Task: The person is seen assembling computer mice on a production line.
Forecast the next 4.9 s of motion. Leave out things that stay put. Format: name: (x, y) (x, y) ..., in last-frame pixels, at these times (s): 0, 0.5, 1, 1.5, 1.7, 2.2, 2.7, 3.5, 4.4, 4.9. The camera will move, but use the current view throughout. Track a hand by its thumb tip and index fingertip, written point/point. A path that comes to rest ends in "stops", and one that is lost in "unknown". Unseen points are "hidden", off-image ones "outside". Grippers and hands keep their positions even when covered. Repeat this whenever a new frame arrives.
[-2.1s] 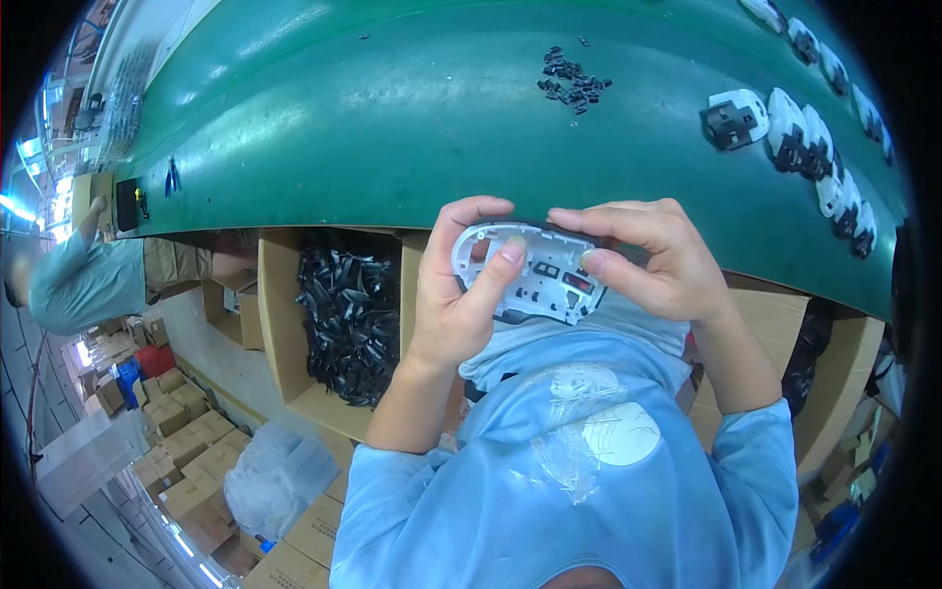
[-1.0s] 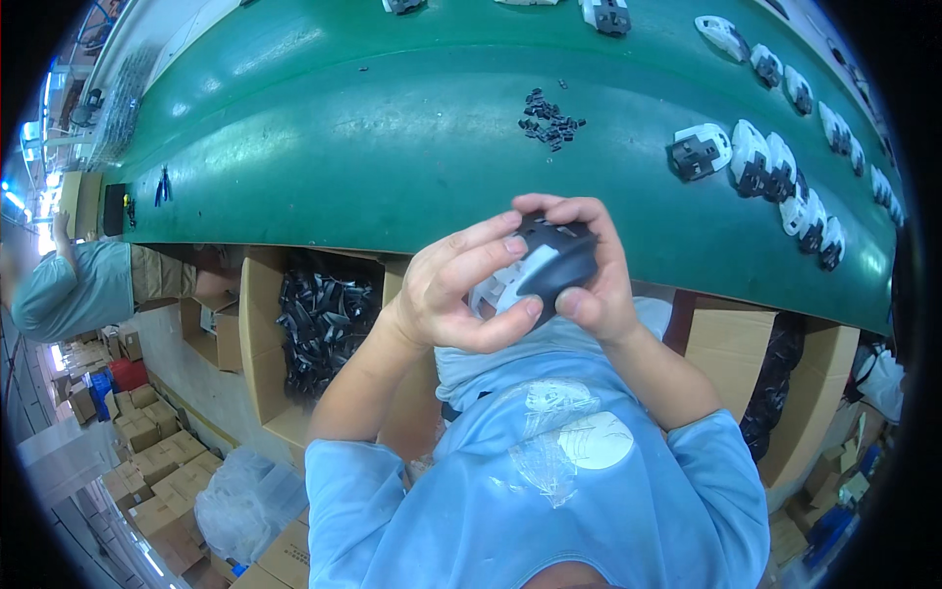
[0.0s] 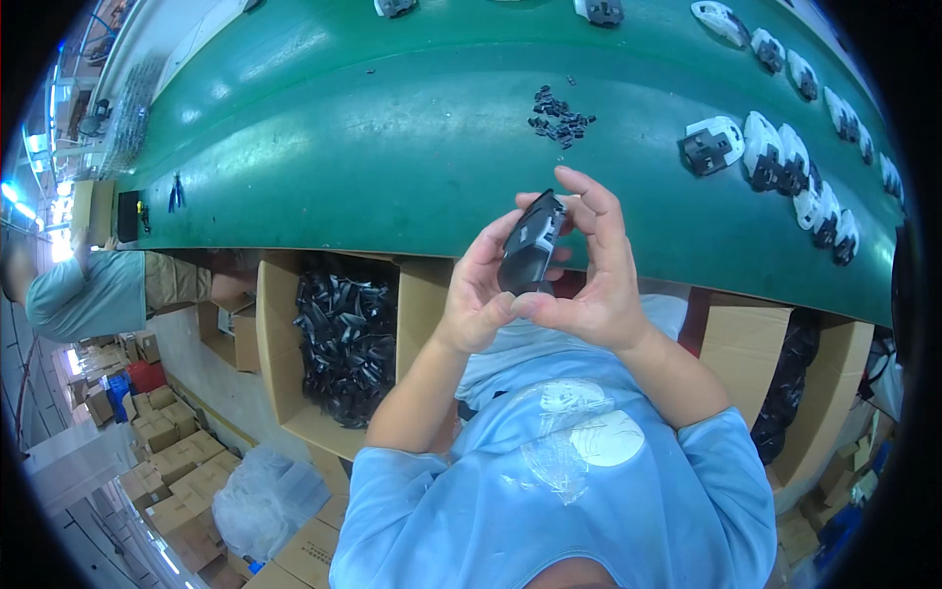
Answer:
white and black mouse shell: (531, 246) (531, 272) (529, 271) (518, 274) (526, 266) (547, 206) (543, 210) (548, 210) (565, 201) (353, 27)
white and black mouse shell: (395, 6) (395, 6) (395, 6) (395, 6) (395, 6) (395, 6) (335, 22) (289, 147) stops
left hand: (522, 302)/(529, 207) (531, 317)/(510, 221) (530, 320)/(512, 234) (526, 303)/(499, 233) (527, 295)/(508, 226) (462, 133)/(438, 75) (344, 33)/(301, 28) (542, 246)/(538, 176) (544, 235)/(539, 178) (365, 23)/(332, 33)
right hand: (519, 305)/(559, 168) (546, 335)/(544, 199) (537, 327)/(541, 218) (554, 320)/(546, 230) (549, 302)/(536, 225) (571, 238)/(570, 181) (569, 244)/(565, 183) (566, 238)/(559, 177) (548, 253)/(548, 162) (608, 238)/(611, 199)

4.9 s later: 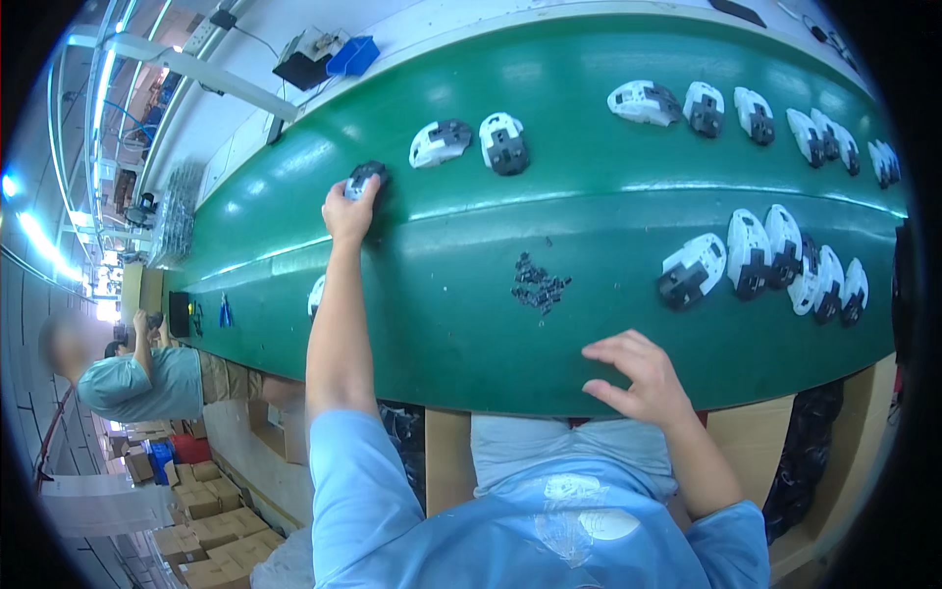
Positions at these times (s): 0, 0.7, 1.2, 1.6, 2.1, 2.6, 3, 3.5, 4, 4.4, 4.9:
white and black mouse shell: (365, 180) (332, 191) stops
white and black mouse shell: (503, 143) (563, 245) (634, 360) (627, 363) (623, 350) (606, 337) (604, 330) (603, 335) (615, 341) (580, 393) (578, 412)
black plastic side panel: hidden hidden hidden hidden (712, 366) (671, 349) (676, 337) (637, 393) (643, 360) (609, 381) (621, 402)
left hand: (375, 175)/(349, 181) (528, 246)/(537, 190) (598, 371)/(621, 319) (604, 374)/(615, 330) (602, 358)/(606, 309) (597, 356)/(592, 307) (595, 351)/(586, 304) (603, 408)/(603, 393) (606, 363)/(610, 307) (602, 421)/(591, 355) (595, 415)/(588, 368)
right hand: (589, 385)/(591, 349) (654, 440)/(660, 429) (789, 431)/(803, 421) (823, 441)/(828, 440) (739, 361)/(721, 336) (670, 354)/(672, 343) (681, 338)/(667, 333) (639, 403)/(655, 363) (659, 355)/(654, 345) (638, 364)/(617, 346) (611, 423)/(611, 371)

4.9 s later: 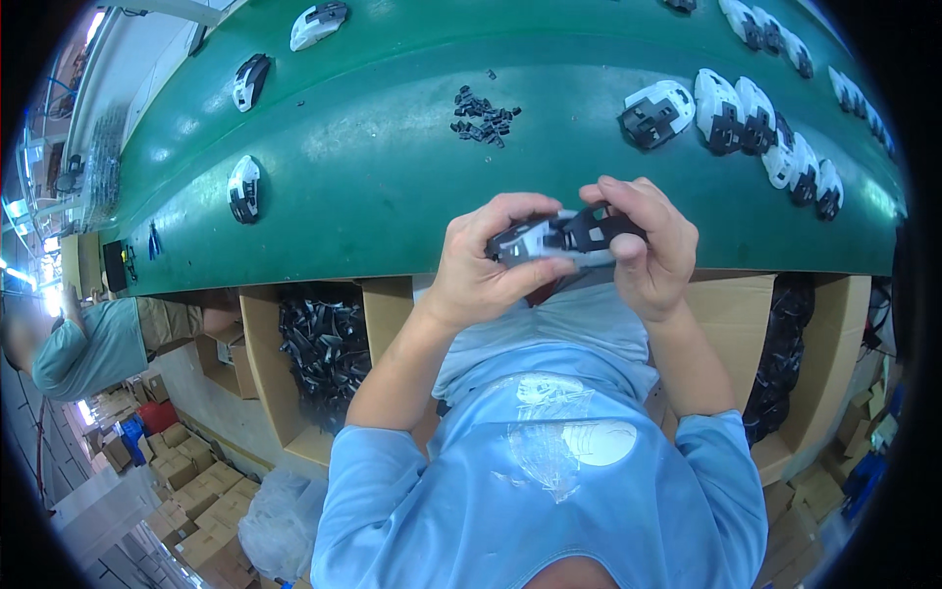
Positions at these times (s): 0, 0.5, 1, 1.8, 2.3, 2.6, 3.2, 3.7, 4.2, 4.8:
white and black mouse shell: (548, 243) (549, 244) (561, 248) (563, 254) (550, 254) (536, 245) (505, 250) (507, 249) (511, 233) (504, 271)
black plastic side panel: (601, 228) (574, 224) (577, 206) (591, 227) (577, 232) (566, 216) (517, 205) (496, 221) (502, 196) (501, 233)
left hand: (565, 265)/(549, 204) (571, 246)/(553, 192) (573, 239)/(557, 206) (577, 251)/(568, 217) (566, 252)/(553, 215) (523, 240)/(518, 189) (478, 252)/(457, 205) (497, 246)/(486, 210) (496, 212)/(489, 189) (492, 250)/(490, 226)
right hand: (592, 255)/(582, 191) (591, 228)/(570, 194) (606, 188)/(561, 177) (604, 242)/(574, 200) (569, 252)/(559, 209) (548, 231)/(547, 198) (538, 237)/(539, 188) (537, 224)/(533, 198) (527, 200)/(521, 182) (521, 239)/(522, 220)

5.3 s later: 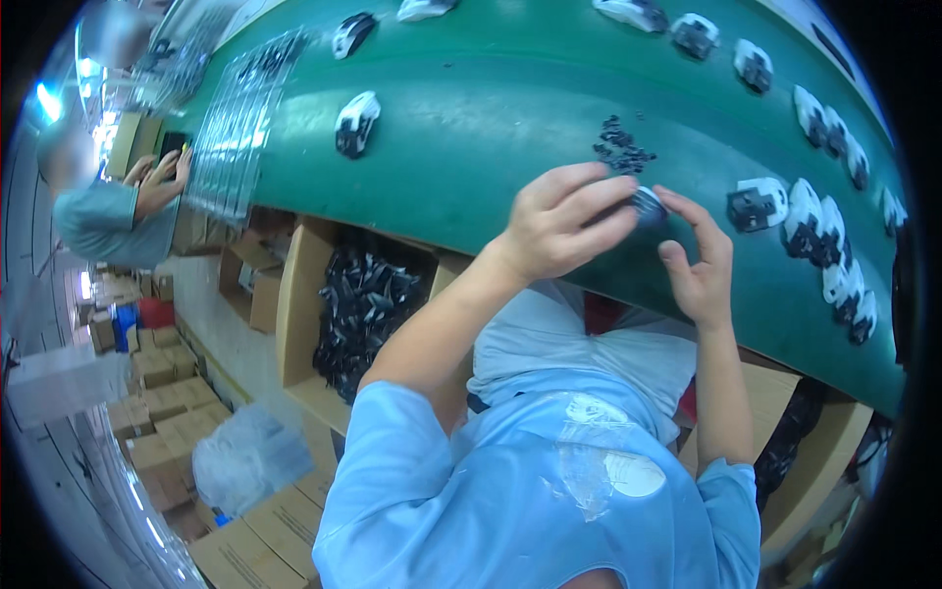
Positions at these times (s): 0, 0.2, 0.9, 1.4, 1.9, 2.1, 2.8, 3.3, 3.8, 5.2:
white and black mouse shell: (630, 211) (622, 235) (597, 219) (597, 219) (608, 244) (619, 273) (587, 259) (586, 281) (603, 309) (585, 301)
black plastic side panel: hidden hidden hidden (528, 264) (714, 235) (667, 222) (669, 224) (655, 280) (625, 307) (618, 281)
left hand: (609, 222)/(624, 213) (609, 251)/(617, 243) (383, 267)/(375, 261) (503, 270)/(490, 265) (585, 263)/(604, 201) (613, 311)/(619, 228) (569, 204)/(584, 210) (591, 208)/(615, 226) (584, 236)/(632, 254) (589, 298)/(580, 268)
right hand: (656, 239)/(660, 201) (638, 260)/(640, 232) (659, 260)/(659, 238) (553, 285)/(545, 227) (719, 247)/(711, 225) (674, 252)/(661, 236) (663, 244)/(676, 208) (666, 264)/(676, 212) (624, 312)/(606, 277) (622, 302)/(615, 254)

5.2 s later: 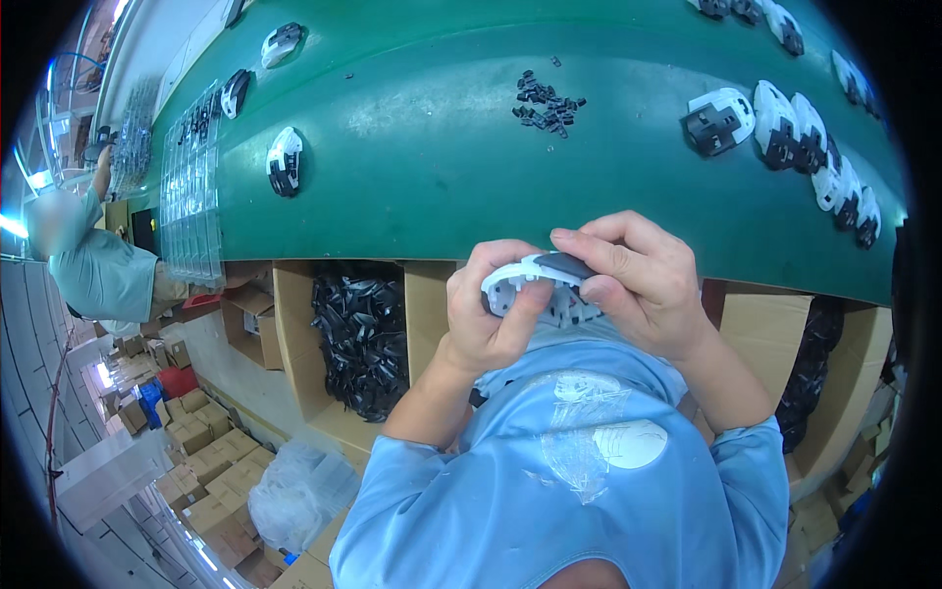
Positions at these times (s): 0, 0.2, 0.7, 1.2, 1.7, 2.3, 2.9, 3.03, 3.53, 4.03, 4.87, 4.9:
white and black mouse shell: (542, 289) (543, 292) (541, 289) (527, 259) (498, 233) (476, 213) (307, 38) (332, 20) (325, 29) (317, 38) stops
black plastic side panel: (567, 265) (576, 262) (557, 265) (534, 213) (515, 192) hidden hidden hidden hidden hidden hidden hidden
white and black mouse shell: hidden hidden hidden hidden outside outside outside outside outside outside (312, 132) (312, 132)
white and black mouse shell: hidden hidden hidden hidden hidden outside outside outside outside outside (364, 92) (364, 92)
left hand: (547, 283)/(532, 253) (541, 283)/(527, 250) (547, 273)/(530, 247) (506, 237)/(522, 195) (427, 230)/(472, 167) (441, 213)/(467, 146) (311, 32)/(307, 44) (353, 14)/(315, 23) outside outside outside outside
right hand: (575, 288)/(558, 235) (588, 280)/(561, 236) (568, 287)/(553, 230) (546, 235)/(548, 207) (538, 224)/(544, 195) (504, 191)/(499, 184) (600, 249)/(595, 225) (617, 268)/(614, 242) (664, 252)/(668, 228) (664, 237)/(667, 219) (666, 235)/(665, 220) (672, 236)/(671, 221)

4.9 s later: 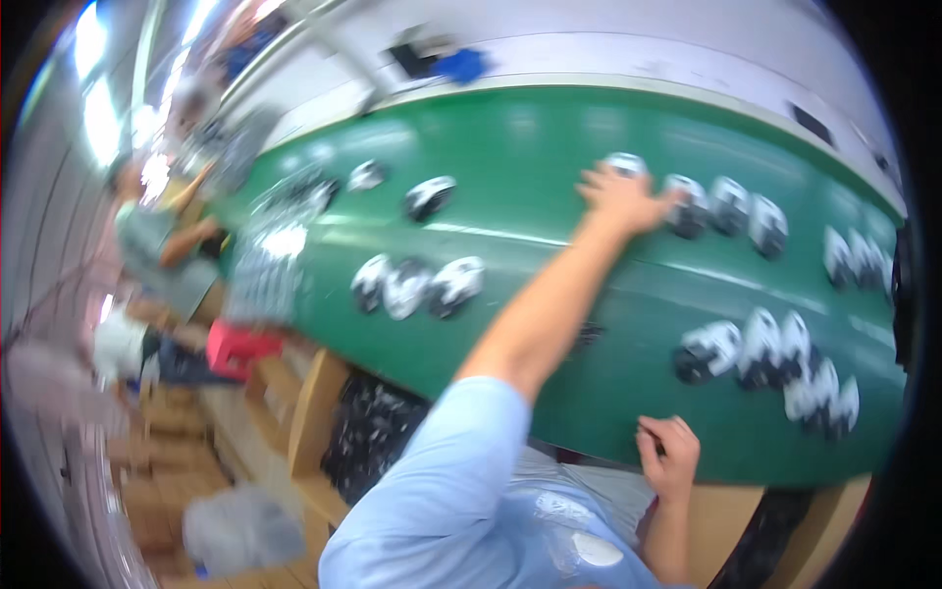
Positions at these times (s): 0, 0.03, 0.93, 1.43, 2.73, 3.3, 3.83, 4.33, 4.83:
white and black mouse shell: (624, 175) (630, 177) (478, 288) (437, 300) stops
white and black mouse shell: (684, 205) (685, 206) (515, 320) (467, 338) stops
white and black mouse shell: (729, 206) (729, 206) (729, 206) (729, 206) (689, 190) (345, 278) (314, 287) (321, 314) (321, 314)
white and black mouse shell: (767, 225) (767, 225) (767, 225) (767, 225) (705, 225) (368, 285) (330, 288) (342, 307) (342, 307)
white and black mouse shell: (838, 256) (838, 256) (838, 256) (838, 256) (838, 256) (838, 256) (838, 256) (804, 229) (663, 436)
left hand: (654, 185)/(612, 174) (677, 188)/(630, 175) (511, 350)/(491, 293) (589, 289)/(577, 241) (707, 233)/(681, 187) (378, 282)/(365, 273) (322, 270)/(301, 267) (483, 425)/(481, 406) (633, 433)/(651, 396)
right hand: (636, 432)/(638, 421) (641, 433)/(643, 422) (638, 427)/(638, 417) (628, 433)/(634, 422) (617, 431)/(620, 416) (650, 420)/(649, 411) (697, 402)/(704, 395) (791, 236)/(820, 215) (643, 459)/(691, 424)

